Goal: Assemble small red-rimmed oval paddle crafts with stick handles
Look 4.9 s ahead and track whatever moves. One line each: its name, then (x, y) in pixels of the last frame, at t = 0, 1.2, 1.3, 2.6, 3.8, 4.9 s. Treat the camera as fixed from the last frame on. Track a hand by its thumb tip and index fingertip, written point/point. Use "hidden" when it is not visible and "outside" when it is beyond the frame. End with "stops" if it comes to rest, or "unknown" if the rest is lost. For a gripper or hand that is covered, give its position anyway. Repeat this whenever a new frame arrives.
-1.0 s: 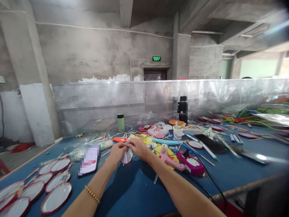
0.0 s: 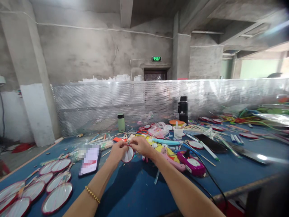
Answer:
small red-rimmed oval paddle: (128, 154) (124, 147) (124, 147) (118, 144) (123, 147) (128, 147)
left hand: (128, 148)/(129, 147) (122, 141)/(125, 141) (121, 141)/(124, 141) (114, 138)/(116, 137) (121, 140)/(124, 140) (127, 145)/(131, 143)
right hand: (131, 146)/(129, 146) (130, 144)/(131, 147) (130, 144)/(131, 147) (124, 152)/(123, 154) (128, 139)/(128, 141) (130, 142)/(129, 145)

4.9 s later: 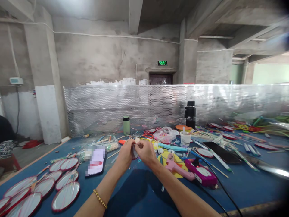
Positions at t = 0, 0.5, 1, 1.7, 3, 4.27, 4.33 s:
left hand: (134, 148)/(137, 146) (133, 148)/(140, 142) (133, 143)/(134, 136) (130, 146)/(133, 148) (131, 145)/(133, 145) unknown
right hand: (136, 146)/(135, 149) (137, 146)/(136, 149) (136, 145)/(136, 148) (138, 142)/(137, 145) (138, 141)/(138, 143) (139, 145)/(136, 143) (138, 145)/(135, 144)

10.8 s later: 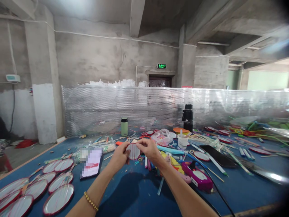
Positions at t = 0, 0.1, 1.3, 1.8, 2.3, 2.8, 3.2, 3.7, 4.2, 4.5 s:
small red-rimmed oval paddle: (133, 151) (133, 151) (133, 152) (133, 149) (133, 151) (133, 152) (134, 152) (133, 151) (132, 156) (132, 157)
left hand: (131, 152)/(133, 149) (130, 152)/(132, 150) (129, 153)/(134, 148) (131, 150)/(132, 147) (129, 152)/(133, 148) (128, 153)/(132, 151) (129, 153)/(133, 150) (131, 152)/(135, 147) (133, 156)/(138, 151) (133, 156)/(138, 153)
right hand: (136, 144)/(136, 147) (136, 145)/(135, 147) (134, 143)/(130, 144) (137, 139)/(132, 141) (136, 144)/(134, 145) (136, 145)/(132, 144) (135, 144)/(132, 144) (136, 144)/(133, 145) (136, 147)/(136, 151) (135, 147)/(136, 151)

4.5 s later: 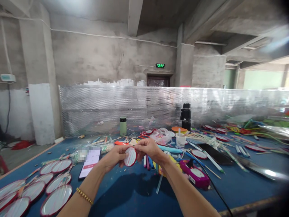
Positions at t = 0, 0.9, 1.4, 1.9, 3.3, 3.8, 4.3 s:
small red-rimmed oval paddle: (131, 157) (130, 154) (130, 152) (130, 154) (132, 154) (131, 149) (134, 148)
left hand: (132, 156)/(136, 153) (132, 153)/(135, 151) (132, 151)/(134, 143) (132, 152)/(135, 144) (132, 152)/(135, 144) (131, 149)/(133, 141) (130, 145)/(131, 141)
right hand: (134, 146)/(134, 151) (133, 144)/(132, 149) (133, 147)/(132, 150) (136, 149)/(135, 150) (136, 147)/(137, 148) (138, 140)/(136, 144) (136, 145)/(137, 148)

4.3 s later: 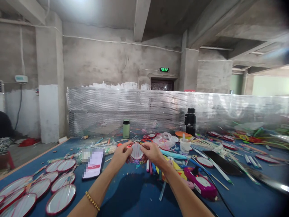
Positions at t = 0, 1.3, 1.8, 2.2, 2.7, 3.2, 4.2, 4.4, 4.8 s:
left hand: (133, 148)/(134, 144) (130, 146)/(131, 148) (129, 146)/(131, 147) (129, 146)/(131, 148) (131, 146)/(131, 148) (132, 147)/(133, 148) (130, 151)/(130, 154) stops
right hand: (139, 148)/(140, 151) (136, 150)/(138, 154) (135, 150)/(137, 153) (136, 150)/(138, 153) (138, 149)/(138, 151) (138, 150)/(138, 154) (141, 145)/(139, 145) (138, 145)/(137, 147) (136, 146)/(134, 147)

